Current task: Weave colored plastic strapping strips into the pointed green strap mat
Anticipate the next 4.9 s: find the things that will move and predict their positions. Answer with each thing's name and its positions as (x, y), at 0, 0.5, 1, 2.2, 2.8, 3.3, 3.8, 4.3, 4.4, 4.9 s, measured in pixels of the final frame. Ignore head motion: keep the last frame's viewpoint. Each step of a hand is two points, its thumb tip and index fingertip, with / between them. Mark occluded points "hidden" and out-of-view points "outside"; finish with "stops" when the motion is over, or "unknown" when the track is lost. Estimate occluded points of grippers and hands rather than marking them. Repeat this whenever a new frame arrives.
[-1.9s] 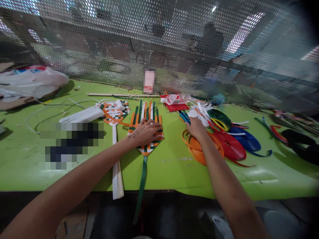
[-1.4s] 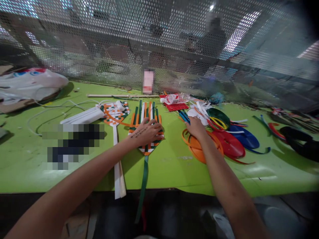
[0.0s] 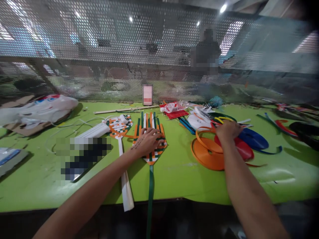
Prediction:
scissors with red and yellow handles: (220, 121) (212, 120) (202, 117) (159, 161) (156, 158) (157, 157) stops
orange strapping strip: (130, 137) (140, 136) (141, 135) (143, 136) stops
left hand: (163, 140)/(163, 136) (139, 131)/(141, 130) (140, 128)/(143, 129) (144, 136)/(144, 136) stops
right hand: (220, 125)/(223, 123) (209, 121)/(214, 122) (202, 114)/(200, 122) (162, 147)/(154, 166) (156, 147)/(152, 161) (156, 148)/(152, 160) (156, 146)/(151, 160) (156, 146)/(151, 159) (156, 146)/(151, 160) (153, 149)/(151, 161)

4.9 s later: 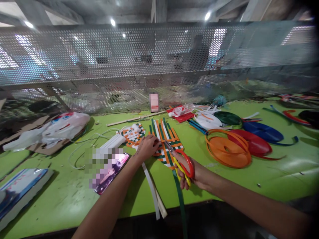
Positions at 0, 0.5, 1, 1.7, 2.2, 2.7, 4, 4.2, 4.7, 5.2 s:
scissors with red and yellow handles: (178, 160) (179, 162) (185, 157) (203, 125) (199, 126) stops
orange strapping strip: (160, 143) (161, 143) (157, 139) (164, 141) (161, 142) (163, 143) (165, 142) (165, 142) (166, 141) (168, 141)
left hand: (160, 142)/(158, 143) (160, 142)/(158, 143) (158, 137)/(158, 138) (160, 145)/(160, 144) (159, 146)/(159, 142) (159, 145)/(159, 139) (165, 147)/(167, 147) stops
right hand: (173, 154)/(173, 166) (173, 156)/(173, 167) (180, 148)/(177, 159) (190, 124)/(188, 124) (166, 147)/(166, 147) (166, 148)/(166, 148) (166, 140)/(168, 141) (167, 139)/(169, 140) (166, 140)/(167, 141) (179, 136)/(177, 134)

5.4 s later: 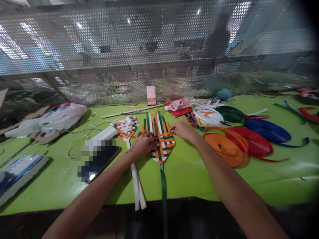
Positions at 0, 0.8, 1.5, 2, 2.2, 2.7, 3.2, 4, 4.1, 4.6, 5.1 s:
orange strapping strip: (160, 135) (161, 135) (161, 136) (162, 134) (162, 136) (162, 137) (162, 137) (138, 140) stops
left hand: (155, 141)/(158, 140) (155, 141)/(160, 134) (156, 141)/(161, 136) (158, 139)/(161, 138) (160, 137)/(160, 137) (163, 140)/(160, 134) (163, 140)/(160, 136) (161, 141)/(164, 138) (161, 141)/(164, 137) (159, 141)/(163, 137) (85, 115)/(82, 109)
right hand: (173, 132)/(170, 133) (169, 134)/(172, 134) (169, 133)/(172, 133) (170, 133)/(172, 131) (170, 135)/(169, 134) (168, 142)/(169, 134) (167, 141)/(169, 135) (168, 140)/(167, 138) (170, 140)/(167, 138) (168, 135)/(171, 136) (163, 132)/(162, 133)

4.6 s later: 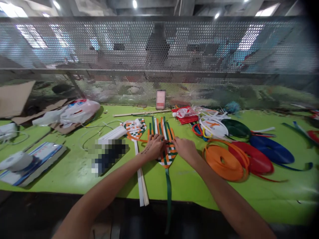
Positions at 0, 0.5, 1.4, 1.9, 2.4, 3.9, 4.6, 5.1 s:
orange strapping strip: (144, 141) (144, 140) (144, 140) (150, 141) (150, 140) (158, 141) stops
left hand: (164, 145)/(168, 141) (104, 115)/(102, 109) (121, 127)/(118, 124) (153, 147)/(148, 141) (153, 145)/(148, 141) (160, 146)/(155, 141) stops
right hand: (173, 140)/(175, 141) (169, 137)/(168, 137) (162, 145)/(162, 143) (163, 145)/(162, 142) (162, 145)/(162, 141) (169, 147)/(173, 139) (169, 147)/(171, 138) (164, 146)/(162, 142)

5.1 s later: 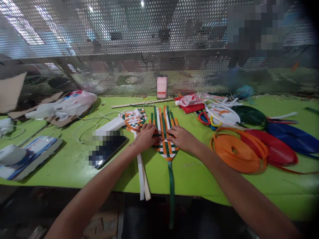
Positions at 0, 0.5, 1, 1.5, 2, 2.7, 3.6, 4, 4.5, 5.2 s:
orange strapping strip: (159, 133) (146, 133) (143, 131) (142, 130) (145, 132) hidden (160, 123) (162, 125) (165, 127) (163, 129)
left hand: (161, 138)/(158, 133) (140, 116)/(139, 113) (136, 126)/(139, 115) (139, 127)/(144, 123) (138, 134)/(151, 129) unknown
right hand: (167, 138)/(165, 134) (163, 138)/(159, 132) (160, 141)/(156, 133) (160, 141)/(156, 132) (157, 138)/(158, 138) (156, 141)/(152, 134) (156, 140)/(152, 135) (156, 140)/(153, 136) (155, 141)/(154, 134) (155, 140)/(155, 131)

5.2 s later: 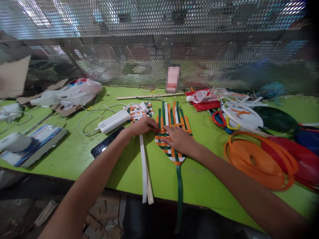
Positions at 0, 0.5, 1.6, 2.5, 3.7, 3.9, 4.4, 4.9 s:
orange strapping strip: (170, 127) (162, 131) (161, 132) (165, 129) (172, 131) (171, 131) (171, 129) (169, 120)
left hand: (155, 130)/(159, 131) (156, 131)/(159, 131) (157, 131)/(157, 129) (154, 131)/(154, 128) (168, 129)/(172, 130) (166, 127)/(168, 128) (165, 127)/(165, 128) (169, 125)/(165, 127)
right hand: (161, 139)/(161, 129) (161, 139)/(161, 131) (163, 139)/(163, 136) (172, 138)/(168, 136) (173, 139)/(170, 136) (173, 139)/(171, 138) (173, 139)/(168, 132) (173, 139)/(169, 134)

